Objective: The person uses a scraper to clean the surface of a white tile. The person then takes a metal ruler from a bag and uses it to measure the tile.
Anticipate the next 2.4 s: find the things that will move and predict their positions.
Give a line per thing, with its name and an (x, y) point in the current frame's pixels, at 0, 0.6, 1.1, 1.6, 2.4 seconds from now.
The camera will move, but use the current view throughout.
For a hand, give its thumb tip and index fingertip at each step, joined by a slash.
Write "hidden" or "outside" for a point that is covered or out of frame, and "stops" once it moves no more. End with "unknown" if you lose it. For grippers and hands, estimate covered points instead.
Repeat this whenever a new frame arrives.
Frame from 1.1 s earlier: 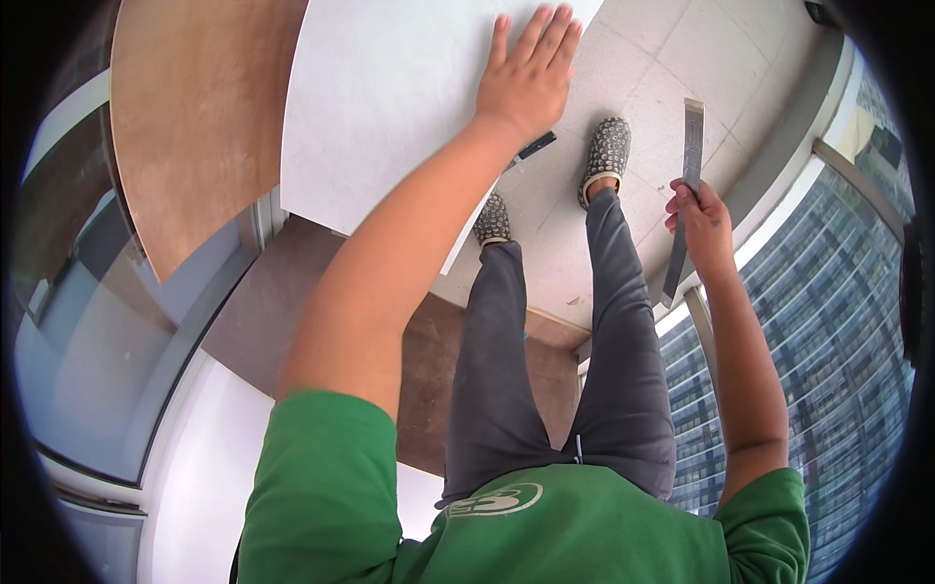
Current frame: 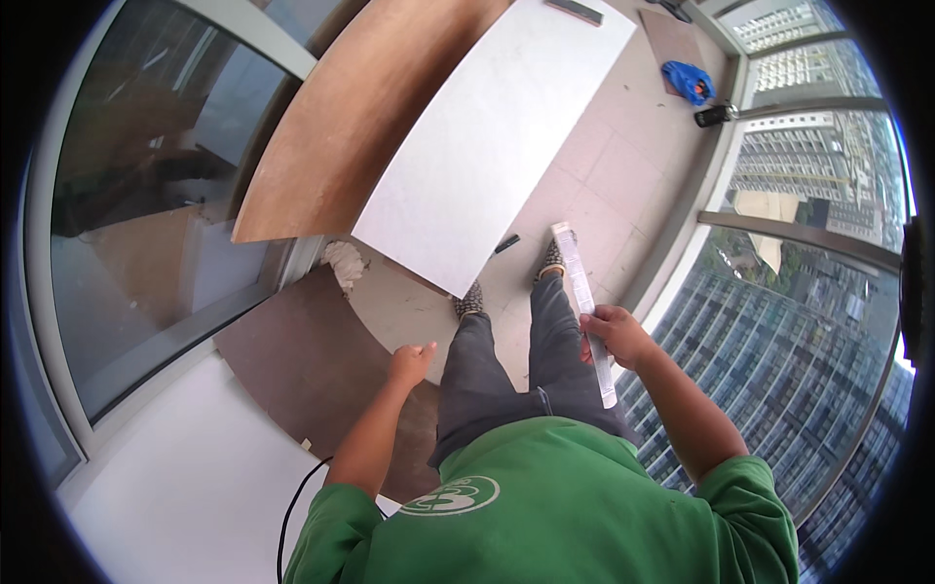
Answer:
long flat metal scraper blade: (586, 312) (679, 345) (694, 333) (685, 328) (718, 308)
left hand: (431, 343)/(420, 356) (603, 297)/(601, 277) (669, 265)/(648, 272) (591, 271)/(588, 255) (589, 149)/(585, 143)
right hand: (581, 313)/(584, 326) (676, 357)/(668, 324) (686, 333)/(684, 328) (677, 349)/(677, 344) (716, 311)/(711, 316)

